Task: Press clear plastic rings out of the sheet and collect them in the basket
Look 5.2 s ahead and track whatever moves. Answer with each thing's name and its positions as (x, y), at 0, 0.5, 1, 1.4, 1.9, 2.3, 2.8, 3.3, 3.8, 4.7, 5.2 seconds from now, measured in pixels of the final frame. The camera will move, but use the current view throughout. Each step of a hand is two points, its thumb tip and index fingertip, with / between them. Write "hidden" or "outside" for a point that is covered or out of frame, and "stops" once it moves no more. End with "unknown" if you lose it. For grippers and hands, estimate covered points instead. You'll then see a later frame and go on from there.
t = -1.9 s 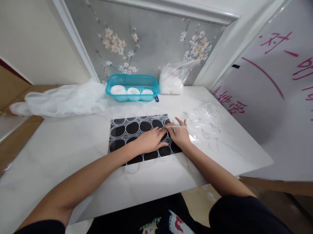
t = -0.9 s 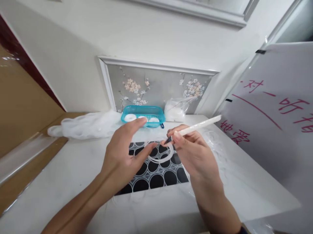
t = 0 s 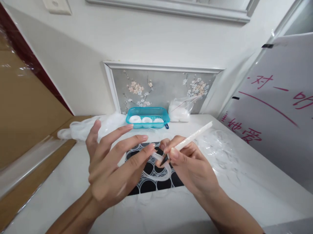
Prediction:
white pen-shaped craft tool: (187, 141) (180, 147) (176, 142) (183, 145) (182, 148) (180, 146) (178, 151) (181, 164) (196, 150) (172, 163) (191, 148)
bunch of clear plastic rings: (157, 167) (145, 164) (147, 166) (145, 159) (145, 155) (145, 164) (144, 157) (140, 158) (146, 164) (145, 145) (150, 118)
left hand: (140, 149)/(153, 150) (132, 144)/(145, 143) (145, 150)/(155, 149) (138, 142)/(148, 143) (137, 142)/(148, 142) (146, 147)/(153, 145) (141, 141)/(147, 140) (134, 139)/(137, 138) (147, 185)/(128, 131) (147, 133)/(147, 139) (156, 120)/(152, 115)
right hand: (171, 150)/(168, 154) (161, 172)/(158, 175) (157, 155)/(149, 161) (155, 165)/(149, 167) (155, 171)/(151, 168) (153, 157)/(147, 156) (146, 166)/(140, 168) (141, 185)/(135, 184) (167, 176)/(161, 177) (148, 184)/(144, 192) (172, 149)/(169, 151)

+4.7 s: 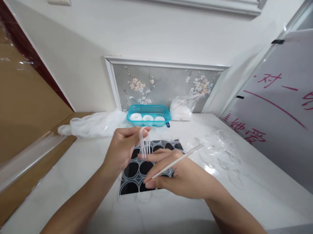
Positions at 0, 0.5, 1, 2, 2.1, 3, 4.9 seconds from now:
white pen-shaped craft tool: (174, 162) (192, 147) (203, 145) (206, 141) (206, 141) (207, 139) (163, 175)
clear die-cut plastic sheet: (141, 170) (141, 170) (141, 170) (141, 170) (141, 170) (141, 170) (152, 145)
bunch of clear plastic rings: (145, 143) (151, 116) (161, 116) (162, 117) (162, 117) (160, 117) hidden
left hand: (147, 131)/(147, 137) (157, 118)/(153, 113) (164, 119)/(161, 114) (159, 118)/(160, 117) (159, 119)/(161, 114) (158, 119)/(157, 116) (174, 115)/(177, 117)
right hand: (148, 184)/(143, 192) (173, 147)/(170, 150) (183, 144)/(179, 147) (187, 141)/(184, 144) (187, 140)/(184, 143) (188, 138)/(185, 141) (145, 174)/(143, 172)

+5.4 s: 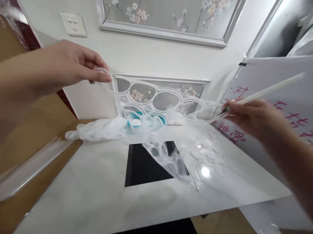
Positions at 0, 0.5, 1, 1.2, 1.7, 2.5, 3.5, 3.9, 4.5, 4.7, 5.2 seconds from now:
white pen-shaped craft tool: (264, 92) (238, 94) (180, 129) (176, 135) (146, 148) (146, 150) (160, 154) (160, 154) (170, 154) (169, 155) (162, 168)
clear die-cut plastic sheet: (159, 120) (154, 156) stops
small stack of clear plastic rings: hidden hidden hidden hidden (133, 157) (133, 159) (144, 158) (145, 158) (156, 157) stops
right hand: (227, 105)/(225, 106) (208, 107)/(209, 108) (175, 132)/(175, 134) (165, 140)/(165, 142) (134, 158)/(135, 160) (135, 160)/(134, 161) (147, 161)/(146, 162) (147, 161)/(146, 162) (160, 153)/(159, 156) (158, 160)/(157, 162) (163, 153)/(159, 154)

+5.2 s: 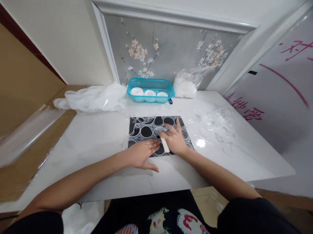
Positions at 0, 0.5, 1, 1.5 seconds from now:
white pen-shaped craft tool: (164, 144) (183, 133) (183, 134) (180, 145)
small stack of clear plastic rings: (158, 133) (170, 133) stops
left hand: (158, 173)/(160, 147) (172, 163)/(170, 145) (173, 162)/(172, 145) (172, 167)/(172, 145)
right hand: (167, 129)/(161, 129) (174, 135)/(172, 139) (173, 135)/(172, 138) (177, 134)/(171, 133)

